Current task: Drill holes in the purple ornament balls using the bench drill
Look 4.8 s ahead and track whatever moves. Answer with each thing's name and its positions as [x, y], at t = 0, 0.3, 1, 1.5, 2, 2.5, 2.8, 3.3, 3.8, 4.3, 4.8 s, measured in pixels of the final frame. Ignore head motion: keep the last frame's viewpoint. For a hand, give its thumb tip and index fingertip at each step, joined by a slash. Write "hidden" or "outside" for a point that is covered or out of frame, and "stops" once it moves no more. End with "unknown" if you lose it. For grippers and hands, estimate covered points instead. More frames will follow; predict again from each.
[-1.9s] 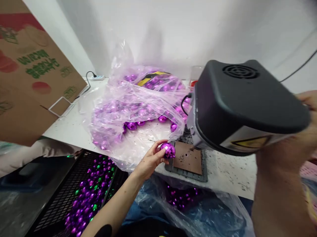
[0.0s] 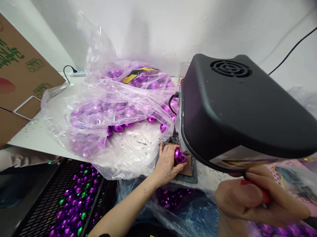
purple ornament ball: [180, 156] [180, 156] [179, 156] [173, 197] hidden hidden hidden hidden hidden hidden hidden
purple ornament ball: [164, 128] [164, 128] [164, 128] [164, 128] [165, 127] [152, 139] [165, 156] [176, 153] [179, 156] stops
red-handled drill feed lever: [258, 193] [248, 192] [304, 171] [298, 141] [292, 117] [293, 118] [291, 118] [289, 118] [289, 117] [276, 190] [249, 195]
left hand: [185, 162]/[183, 150] [185, 163]/[183, 150] [184, 161]/[182, 150] [184, 219]/[180, 182] [166, 127]/[167, 122] [145, 131]/[155, 130] [166, 155]/[168, 146] [179, 158]/[176, 146] [183, 161]/[180, 149] stops
right hand: [236, 172]/[234, 173] [232, 174]/[227, 175] [281, 161]/[258, 149] [262, 108]/[255, 110] [261, 105]/[253, 113] [264, 105]/[254, 112] [264, 103]/[256, 113] [265, 99]/[256, 114] [261, 99]/[253, 113] [243, 167]/[251, 170] [228, 175]/[228, 175]

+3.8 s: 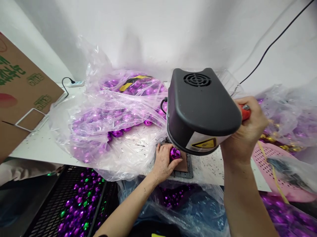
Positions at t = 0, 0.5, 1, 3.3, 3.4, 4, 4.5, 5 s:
purple ornament ball: hidden hidden hidden [147, 148] [156, 153] [172, 155] [170, 157] [165, 154]
red-handled drill feed lever: [245, 113] [241, 168] [227, 177] hidden [249, 113] stops
left hand: [179, 158]/[175, 147] [179, 157]/[177, 149] [180, 158]/[177, 148] [140, 143]/[149, 138] [152, 148]/[156, 141] [177, 157]/[174, 148] [177, 157]/[173, 147] [172, 155]/[169, 146]
right hand: [224, 101]/[224, 111] [219, 154]/[225, 156] [212, 163]/[211, 163] unknown

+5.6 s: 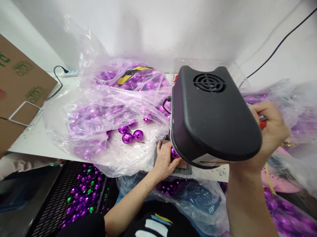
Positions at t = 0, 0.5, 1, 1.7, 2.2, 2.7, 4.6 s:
purple ornament ball: [175, 153] [174, 153] [174, 152] [175, 152] [175, 171] hidden hidden
purple ornament ball: [138, 136] [138, 136] [138, 136] [138, 136] [138, 136] [139, 134] [174, 154]
red-handled drill feed lever: [262, 122] [267, 163] [235, 184] [216, 175] hidden hidden [234, 182]
left hand: [179, 157]/[177, 146] [179, 158]/[178, 147] [180, 157]/[179, 147] [179, 157]/[177, 146] [176, 176]/[178, 161] [141, 134]/[138, 130] [178, 158]/[179, 148]
right hand: [242, 107]/[234, 119] [243, 145]/[235, 142] [213, 172]/[215, 170] [205, 165]/[207, 169] unknown

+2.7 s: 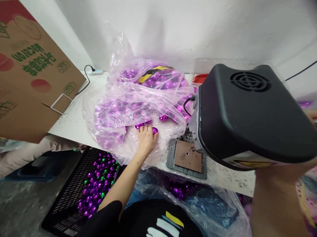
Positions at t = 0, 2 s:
purple ornament ball: [154, 131] [189, 155]
left hand: [157, 131]/[154, 127] [194, 160]/[195, 149]
right hand: [296, 113]/[275, 120] [247, 176]/[242, 173]

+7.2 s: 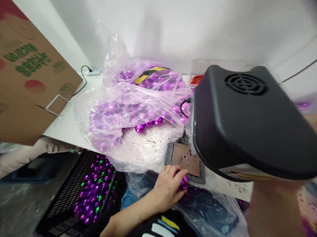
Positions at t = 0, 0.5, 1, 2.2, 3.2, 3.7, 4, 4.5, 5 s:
purple ornament ball: [141, 128] [140, 128] [173, 152] hidden [186, 157] [186, 156] [186, 157] [182, 179] hidden
purple ornament ball: [150, 124] [150, 124] [150, 124] [150, 124] [150, 124] [150, 124] [150, 124] [150, 124] [149, 134]
red-handled drill feed lever: hidden hidden hidden [316, 136] [260, 202] [277, 182] [290, 167] outside [314, 134]
left hand: [187, 191]/[188, 170] [141, 135]/[144, 125] [174, 153]/[174, 145] [190, 163]/[189, 156] [193, 163]/[191, 150] [193, 163]/[191, 151] [193, 165]/[189, 149] [183, 186]/[186, 167] [150, 137]/[150, 128]

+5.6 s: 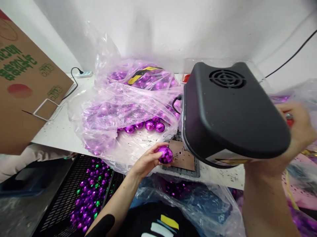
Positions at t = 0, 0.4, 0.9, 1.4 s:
purple ornament ball: [165, 155] [175, 159] [175, 149] [182, 153]
left hand: [164, 153]/[168, 145] [176, 159]/[176, 149] [178, 154]/[174, 141] [183, 156]/[184, 146]

